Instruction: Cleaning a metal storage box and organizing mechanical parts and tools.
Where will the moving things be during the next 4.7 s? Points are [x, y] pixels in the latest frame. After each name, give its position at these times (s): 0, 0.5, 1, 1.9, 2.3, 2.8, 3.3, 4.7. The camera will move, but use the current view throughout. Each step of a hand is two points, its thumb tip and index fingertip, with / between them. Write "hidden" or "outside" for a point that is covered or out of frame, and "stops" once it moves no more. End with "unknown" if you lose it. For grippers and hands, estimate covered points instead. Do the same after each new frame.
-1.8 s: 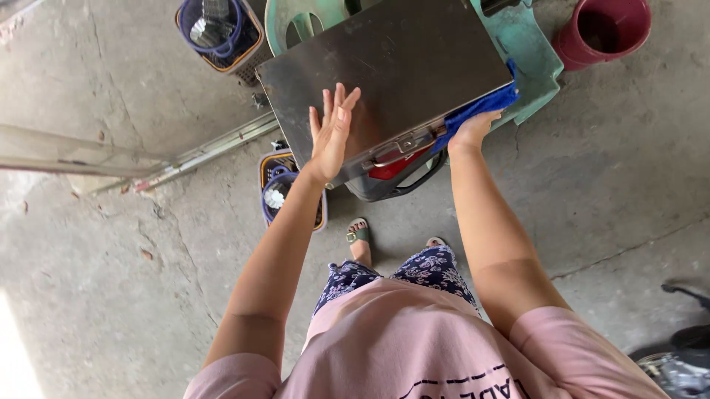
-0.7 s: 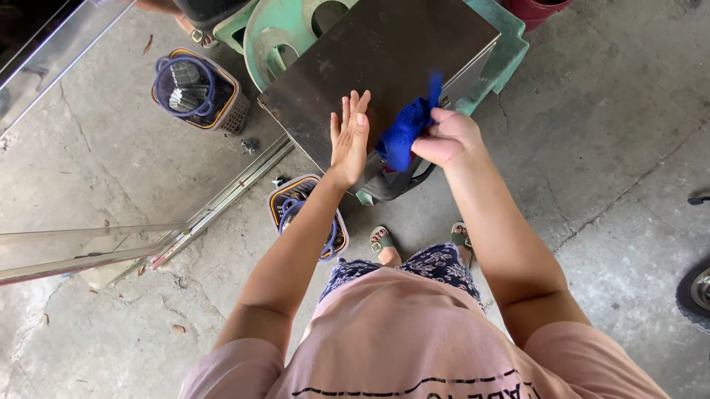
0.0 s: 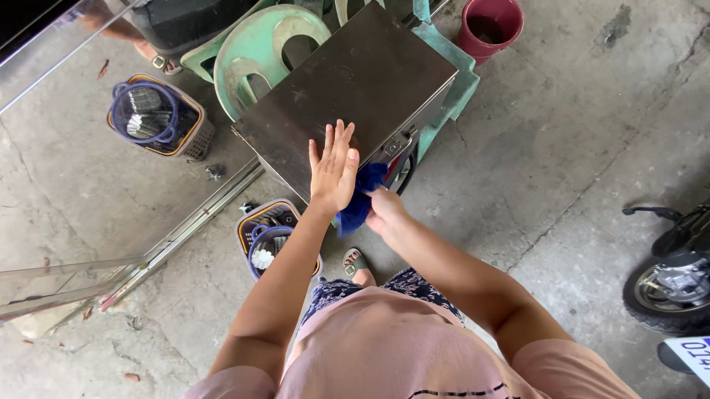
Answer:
blue cleaning cloth: [361, 196] [388, 188] [423, 81] [316, 181] [352, 109] [348, 186] [281, 230] [258, 206]
left hand: [354, 150]/[349, 124] [338, 165]/[332, 132] [330, 178]/[306, 148] [302, 240]/[270, 211] [278, 243]/[244, 211] [161, 322]/[163, 293] [236, 285]/[246, 266] [258, 207]/[264, 192]
right hand: [371, 183]/[368, 174] [385, 189]/[383, 179] [387, 93]/[393, 69] [293, 202]/[277, 176] [325, 115]/[329, 82] [338, 194]/[325, 167] [264, 243]/[253, 216] [302, 211]/[299, 172]

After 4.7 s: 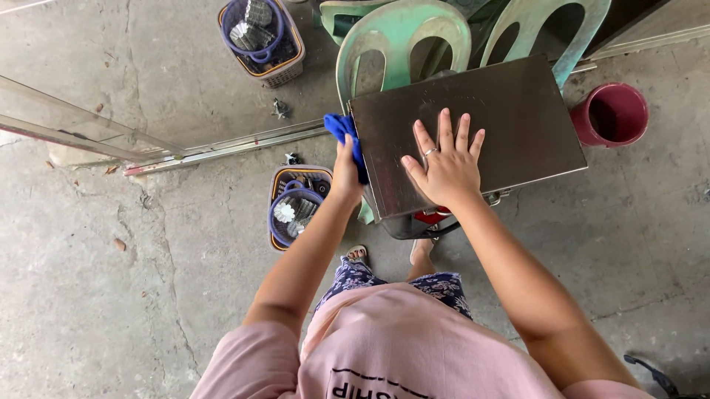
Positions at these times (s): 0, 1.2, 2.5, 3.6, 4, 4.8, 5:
blue cleaning cloth: [345, 137] [492, 109] hidden [590, 199] [524, 127] [586, 122] [529, 165]
metal storage box: [466, 135] [466, 135] [450, 148] [457, 145] [458, 130] [450, 111] [449, 113]
left hand: [349, 138]/[354, 127] [412, 137]/[383, 106] [414, 147]/[352, 126] [419, 141]/[365, 116] [401, 122]/[375, 97] [383, 132]/[364, 128] [392, 138]/[368, 131]
right hand: [404, 159]/[417, 120] [456, 145]/[473, 113] [431, 104]/[435, 116] [599, 155]/[586, 161] [507, 132]/[513, 93] [582, 126]/[590, 107] [555, 144]/[534, 121]

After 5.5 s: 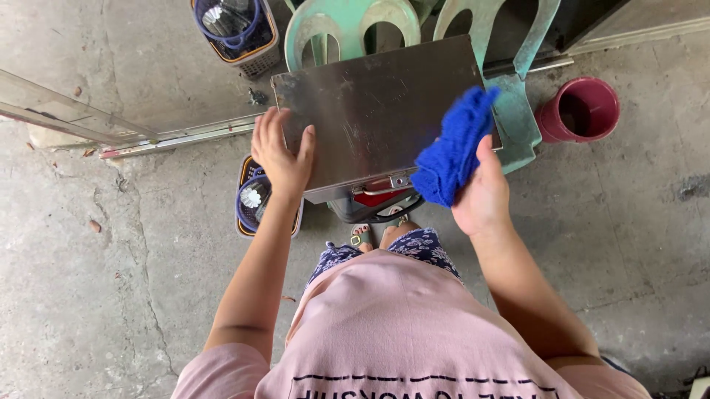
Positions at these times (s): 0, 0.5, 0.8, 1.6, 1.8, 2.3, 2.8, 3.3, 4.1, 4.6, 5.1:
blue cleaning cloth: [455, 147] [367, 113] [381, 119] [348, 157] [349, 162] [377, 136] [369, 125] [381, 130] [314, 114] [296, 180] [294, 202]
metal storage box: [385, 114] [387, 130] stops
left hand: [315, 130]/[280, 115] [344, 133]/[344, 122] [313, 120]/[318, 112] [301, 145]/[297, 123] [309, 146]/[310, 129] [297, 132]/[296, 98] [414, 141]/[411, 102] [427, 148]/[417, 111] [349, 107]/[322, 81] [289, 170]/[310, 163] [338, 201]/[302, 172]
right hand: [487, 140]/[450, 129] [414, 90]/[404, 101] [441, 53]/[430, 74] [385, 138]/[392, 109] [388, 144]/[391, 135] [452, 103]/[454, 69] [446, 98]/[454, 70] [451, 93]/[460, 68] [435, 97]/[449, 72] [423, 103]/[443, 76] [421, 103]/[438, 76]

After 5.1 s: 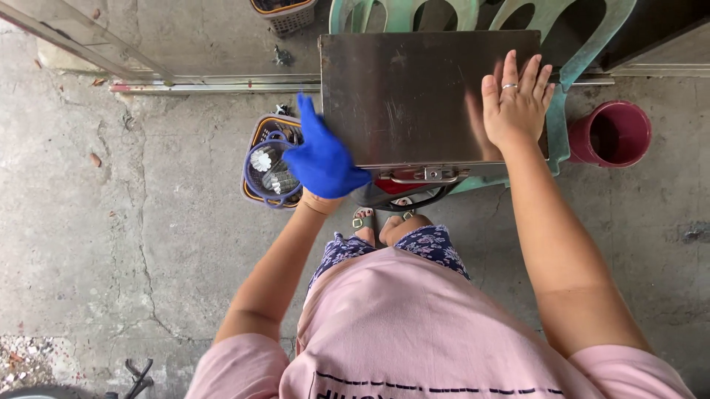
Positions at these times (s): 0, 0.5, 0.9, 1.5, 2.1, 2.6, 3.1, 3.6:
blue cleaning cloth: [323, 155] [367, 142] [401, 146] [365, 208] [416, 185] [412, 188] [421, 188] [381, 194]
left hand: [369, 165]/[338, 124] [390, 177]/[407, 167] [423, 190]/[443, 175] [367, 188]/[374, 186] [409, 174]/[418, 176] [407, 174]/[405, 171] [408, 177]/[420, 165] [369, 177]/[368, 174]
right hand: [488, 78]/[514, 51] [492, 79]/[516, 56] [492, 81]/[515, 60] [478, 77]/[497, 54] [470, 86]/[491, 63] [480, 88]/[496, 65] [446, 170]/[447, 128] [456, 134]/[462, 116]

